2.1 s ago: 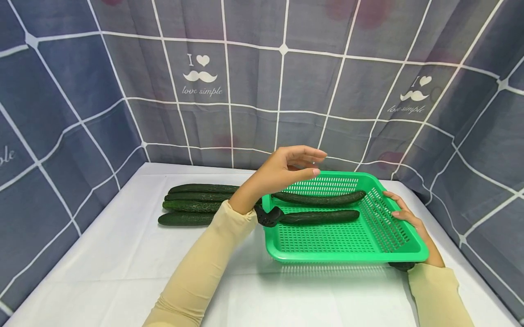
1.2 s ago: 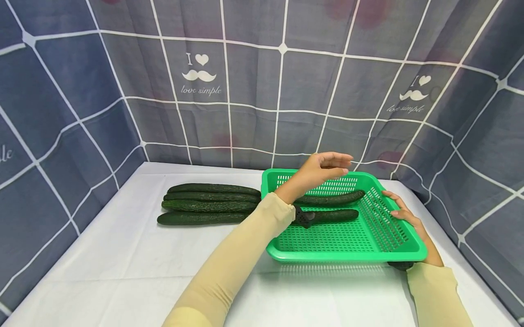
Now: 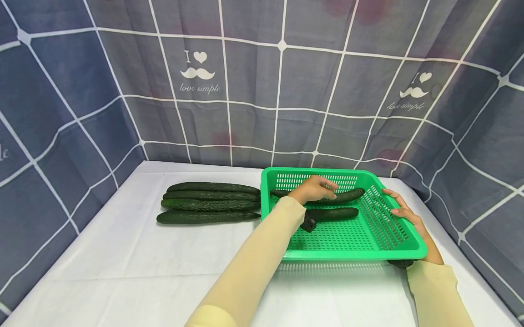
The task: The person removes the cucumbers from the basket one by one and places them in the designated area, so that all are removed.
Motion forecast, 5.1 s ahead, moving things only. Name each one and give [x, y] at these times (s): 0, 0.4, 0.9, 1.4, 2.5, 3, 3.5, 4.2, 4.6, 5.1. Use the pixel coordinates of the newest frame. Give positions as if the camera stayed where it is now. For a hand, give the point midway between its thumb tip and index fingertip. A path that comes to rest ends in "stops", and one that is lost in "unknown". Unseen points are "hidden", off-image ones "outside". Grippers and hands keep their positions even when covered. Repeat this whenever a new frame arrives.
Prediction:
straight dark green cucumber: [317, 214] [317, 214] [317, 215] [317, 217] [331, 209] [334, 199] [327, 197] [315, 197] [306, 197] [293, 198]
left hand: [338, 193] [331, 202] [322, 215] [320, 219] [330, 209] [331, 200] [326, 197] [310, 195] [300, 197] [286, 200]

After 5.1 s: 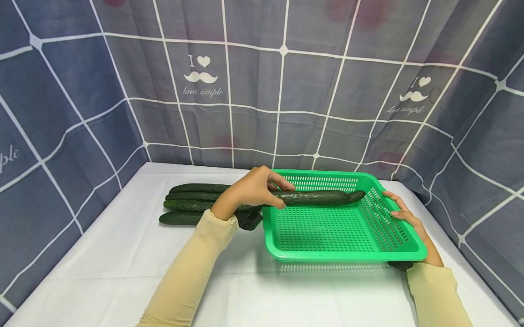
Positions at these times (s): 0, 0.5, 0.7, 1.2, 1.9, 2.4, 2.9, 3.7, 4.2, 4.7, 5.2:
straight dark green cucumber: [294, 198] [276, 201] [264, 203] [235, 202] [212, 210] [208, 220] [207, 225] stops
left hand: [287, 200] [267, 205] [257, 206] [227, 206] [204, 215] [202, 224] [202, 228] [205, 234] [205, 235] [211, 226] [218, 214]

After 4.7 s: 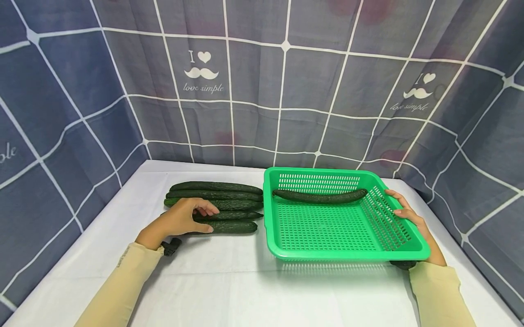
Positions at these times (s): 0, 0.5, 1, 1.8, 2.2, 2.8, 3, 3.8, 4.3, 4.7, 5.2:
left hand: [212, 225] [219, 212] [234, 203] [259, 191] [274, 180] [306, 166] [312, 164] [339, 166] [340, 170] [336, 178] [326, 193]

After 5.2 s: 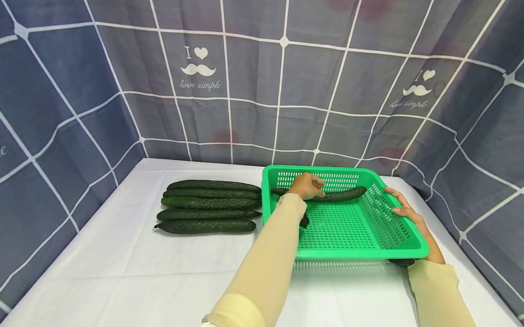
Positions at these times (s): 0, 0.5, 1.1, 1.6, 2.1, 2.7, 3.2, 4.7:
slightly curved dark green cucumber: [319, 197] [320, 199] [321, 201] [321, 201] [322, 192] [327, 180] [325, 171] [287, 175]
left hand: [325, 191] [321, 196] [320, 203] [321, 204] [326, 194] [328, 182] [322, 173] [267, 177]

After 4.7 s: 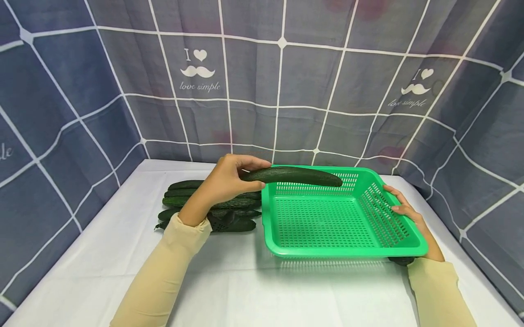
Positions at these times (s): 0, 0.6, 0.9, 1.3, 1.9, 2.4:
slightly curved dark green cucumber: [282, 174] [248, 185] [231, 192] [210, 208] [205, 222] [210, 230]
left hand: [266, 177] [231, 189] [214, 196] [192, 209] [189, 222] [198, 233]

